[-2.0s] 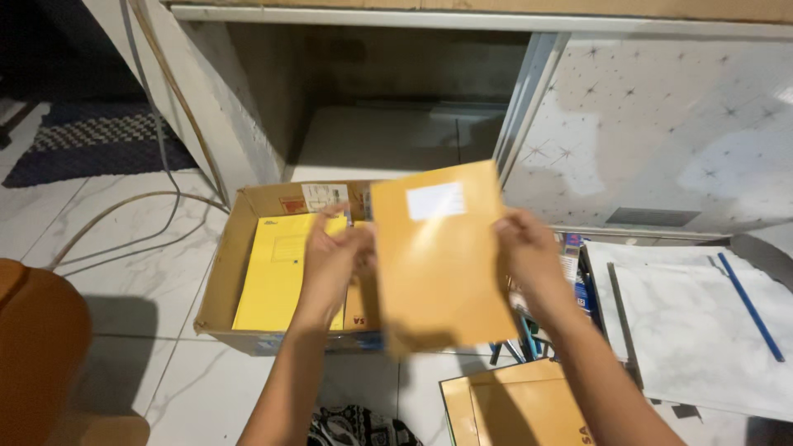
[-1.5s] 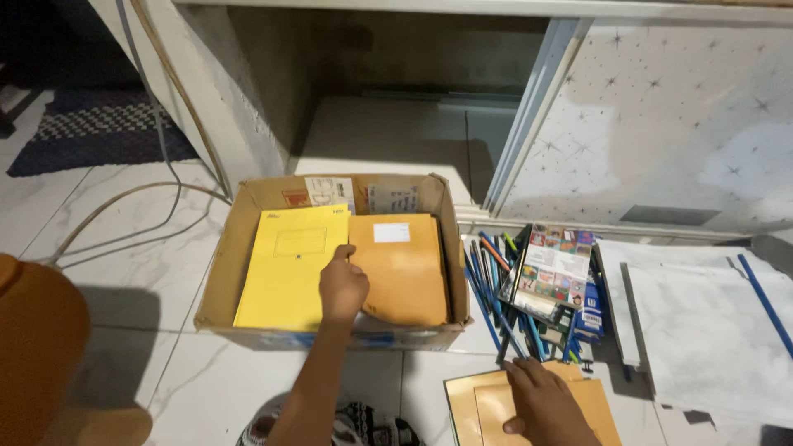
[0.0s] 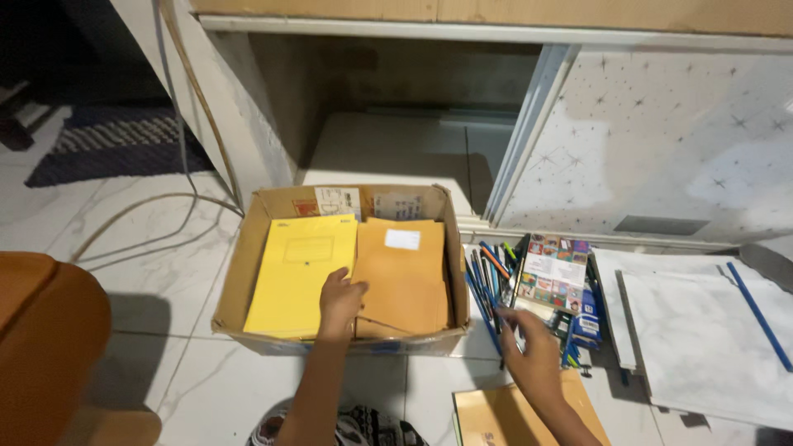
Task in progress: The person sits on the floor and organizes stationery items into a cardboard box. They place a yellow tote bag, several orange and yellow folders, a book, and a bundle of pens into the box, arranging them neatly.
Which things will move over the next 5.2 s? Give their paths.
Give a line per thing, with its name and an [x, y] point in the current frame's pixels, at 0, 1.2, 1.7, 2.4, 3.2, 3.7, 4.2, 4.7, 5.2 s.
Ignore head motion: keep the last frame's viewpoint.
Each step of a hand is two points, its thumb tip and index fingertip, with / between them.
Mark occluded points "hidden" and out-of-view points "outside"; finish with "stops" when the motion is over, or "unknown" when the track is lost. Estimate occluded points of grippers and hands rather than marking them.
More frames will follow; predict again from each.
orange notebook: [508, 418] [597, 373] [540, 336] [402, 269] [393, 285] [393, 285] hidden hidden hidden
orange notebook: hidden [536, 436] [536, 436] [499, 362] [560, 337] [491, 301] [405, 273] stops
orange notebook: hidden hidden hidden hidden [529, 429] [529, 429] [529, 429] [517, 434] [425, 266]
left hand: [361, 279]/[349, 267] [389, 267]/[371, 255] [522, 357]/[517, 321] [388, 311]/[372, 274] [484, 352]/[469, 333] [414, 280]/[464, 272] [390, 301]/[362, 269] [391, 275]/[372, 251] [368, 276]/[371, 258]
right hand: [502, 334]/[498, 319] [650, 327]/[648, 323] [616, 299]/[613, 298] [514, 372]/[554, 352] [580, 334]/[572, 319] [544, 296]/[540, 278] [504, 376]/[511, 356] [548, 415]/[536, 400] [491, 254]/[489, 238]

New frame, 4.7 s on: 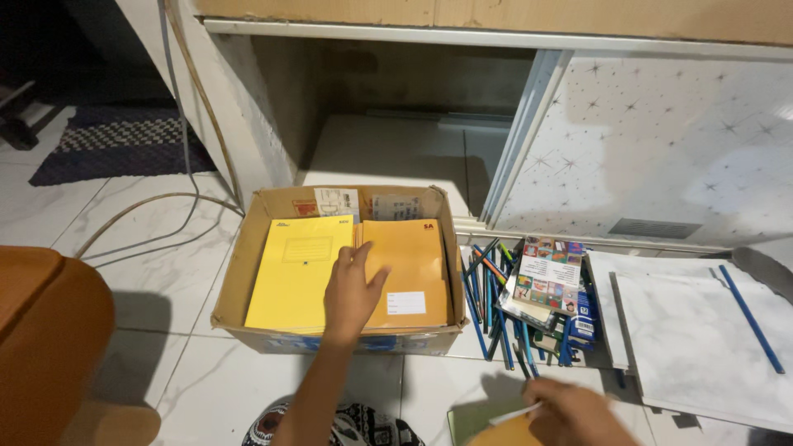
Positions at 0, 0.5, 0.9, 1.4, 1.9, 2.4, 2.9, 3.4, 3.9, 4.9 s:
orange notebook: [511, 431] [420, 264] [401, 272] [395, 266] stops
light green booklet: [471, 421] [471, 421] [514, 425] [552, 324] [380, 266] [397, 266] [413, 275] stops
colorful spiral-bound book: [548, 276] [548, 276] [548, 276] [548, 276] [548, 276] [548, 276] [548, 276] [548, 276] [548, 276] [578, 199]
bunch of pens and pencils: [492, 297] [492, 297] [492, 297] [492, 297] [492, 297] [492, 297] [492, 297] [515, 258] [532, 271] [495, 252]
left hand: [387, 273]/[369, 250] [364, 274]/[367, 257] [378, 299]/[358, 279] [428, 295]/[427, 263] [374, 297]/[341, 253] [396, 318]/[359, 258] [456, 330]/[428, 278] [471, 336]/[468, 320] [476, 322]/[466, 318] [489, 297]/[441, 253]
right hand: [542, 413]/[531, 398] [486, 253]/[485, 237] [504, 418]/[496, 393] [587, 316]/[576, 294] [418, 291]/[441, 255] [405, 303]/[416, 268] [537, 288]/[521, 267] [490, 292]/[488, 270] [513, 311]/[496, 277] [586, 171]/[575, 162]

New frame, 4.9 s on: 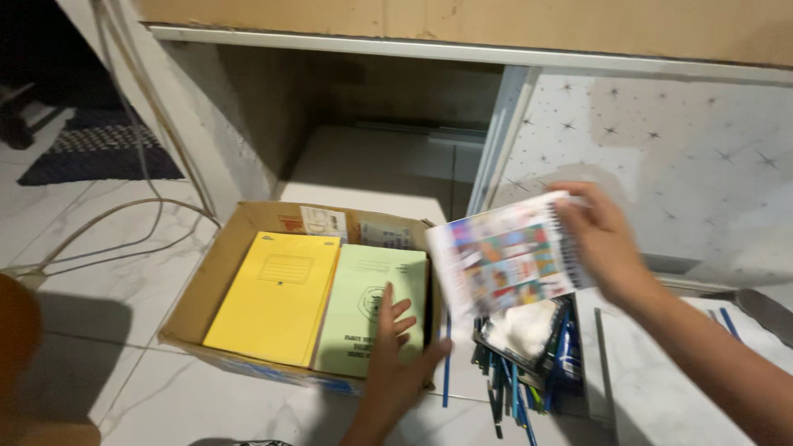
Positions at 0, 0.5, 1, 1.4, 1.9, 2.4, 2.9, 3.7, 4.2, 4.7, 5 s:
orange notebook: [335, 301] [335, 301] [335, 301] [335, 301] [335, 301] [353, 300] [348, 298] [447, 425] [403, 388] stops
light green booklet: [369, 310] [362, 312] [368, 298] [353, 225] [470, 355] [454, 329] stops
colorful spiral-bound book: [511, 258] [435, 273] [527, 325] stops
left hand: [439, 341]/[394, 287] [360, 350]/[329, 307] [335, 323]/[319, 311] [305, 284]/[313, 274] [367, 328]/[327, 309] [358, 328]/[323, 296] [357, 333]/[316, 304] [437, 423]/[436, 397] [391, 371]/[371, 349] [381, 345]/[345, 311] [386, 326]/[307, 277]
right hand: [556, 208]/[547, 196] [431, 215]/[420, 215] [479, 250]/[478, 239] [394, 216]/[390, 209] [501, 335]/[512, 317] [386, 282]/[392, 245] [357, 286]/[381, 242] [462, 443]/[466, 404] [406, 296]/[414, 278] [367, 293]/[387, 260] [371, 307]/[392, 261]

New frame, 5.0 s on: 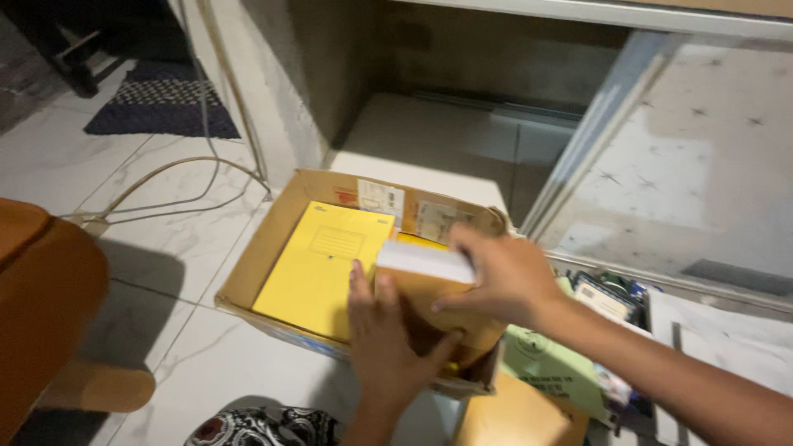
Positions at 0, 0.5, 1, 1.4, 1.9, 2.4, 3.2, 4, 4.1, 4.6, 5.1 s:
stack of orange notebooks: [436, 304] [594, 435] [530, 407] [530, 407] [530, 407] hidden hidden hidden hidden hidden hidden
light green booklet: [551, 359] [551, 359] [551, 359] [551, 359] [551, 359] [551, 359] [542, 326] [729, 25] [687, 92] [536, 203] [489, 262]
stack of yellow notebooks: [320, 268] [320, 268] [332, 268] [329, 267] [405, 270] [590, 439] [528, 422] stops
yellow tote bag: [421, 243] [421, 243] [421, 243] [421, 243] [305, 267] [393, 301] [382, 300] [513, 288] [497, 300] [463, 293] [481, 292]
left hand: [457, 328]/[376, 267] outside/[501, 408] [321, 270]/[276, 255] [326, 283]/[292, 271] [300, 245]/[286, 255] [312, 274]/[301, 276] [304, 280]/[304, 276] [533, 351]/[554, 339] [517, 357]/[534, 348] [459, 365]/[453, 365] [465, 366]/[453, 348]
right hand: [440, 306]/[463, 256] [589, 402]/[590, 378] [398, 279]/[395, 290] [346, 268]/[351, 280] [454, 262]/[435, 266] [597, 405]/[586, 410] [563, 346]/[574, 334] [716, 89]/[723, 42] [655, 142]/[652, 107] [552, 206]/[538, 190] [542, 227]/[530, 223]

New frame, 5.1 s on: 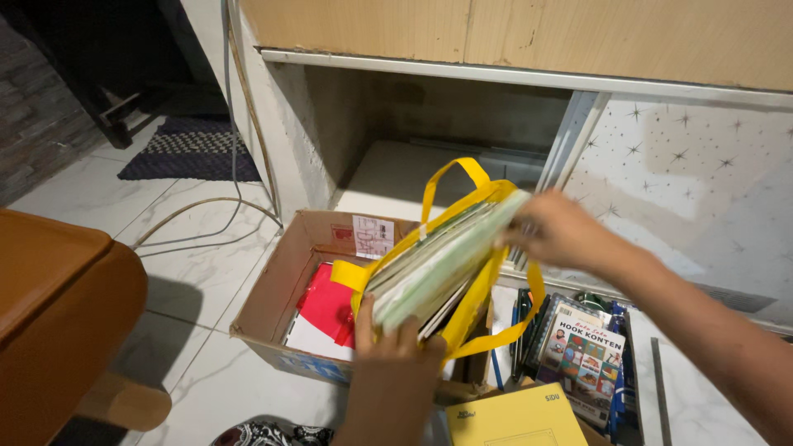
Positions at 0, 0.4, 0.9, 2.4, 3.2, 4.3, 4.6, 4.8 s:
light green booklet: [452, 263] [442, 266] [428, 276] hidden hidden hidden hidden hidden
stack of yellow notebooks: [517, 420] [517, 420] [517, 420] [517, 420] [517, 420] outside [494, 437] [509, 442]
yellow tote bag: [440, 279] [431, 276] [426, 278] [367, 311] [424, 310] stops
left hand: [438, 350]/[429, 336] [420, 357]/[414, 348] [404, 346]/[391, 310] [370, 349]/[343, 313] [436, 412]/[427, 381] outside/[473, 419] [467, 445]/[451, 410] [471, 444]/[458, 407]
right hand: [498, 238]/[490, 235] [472, 248]/[472, 239] [489, 276]/[460, 268] [408, 360]/[398, 313] [499, 389]/[502, 363] [556, 368]/[555, 362] [546, 399]/[546, 389] [555, 420]/[556, 403]

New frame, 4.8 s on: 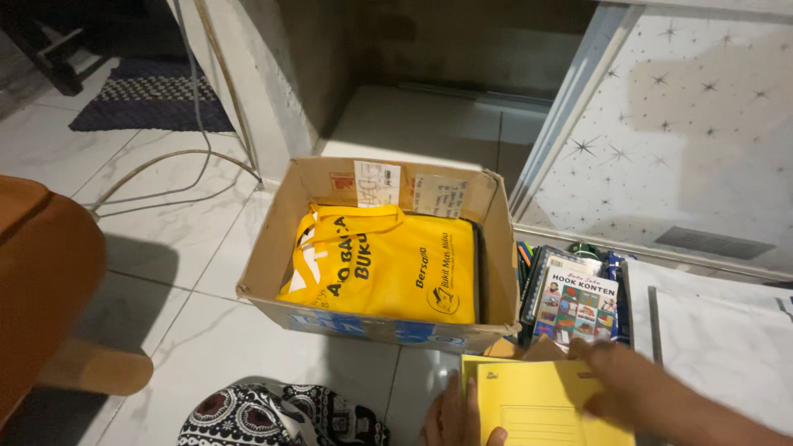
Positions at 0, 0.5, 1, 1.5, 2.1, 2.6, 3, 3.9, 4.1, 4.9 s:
stack of yellow notebooks: [545, 404] [436, 252] [351, 268] [345, 258] [345, 258] hidden hidden hidden hidden hidden
yellow notebook: hidden [558, 382] [558, 382] [531, 382] [585, 381] [354, 260] [350, 270] [350, 260] [349, 262] hidden
yellow notebook: hidden hidden hidden hidden hidden [569, 397] [569, 397] [556, 409] [568, 409] [354, 257]
left hand: [496, 406]/[481, 369] [373, 225]/[362, 199] [352, 305]/[328, 253] [391, 282]/[390, 276] [491, 412]/[452, 365] [334, 266]/[322, 244] [334, 294]/[329, 252] [336, 308]/[328, 259] [334, 304]/[327, 259] [344, 274]/[321, 238]
right hand: [595, 380]/[593, 362] [509, 206]/[513, 188] [376, 287]/[387, 260] [523, 417]/[520, 376] [667, 340]/[658, 317] [397, 247]/[395, 243] [381, 278]/[406, 251] outside/[487, 420] outside/[501, 415] [376, 269]/[393, 258]

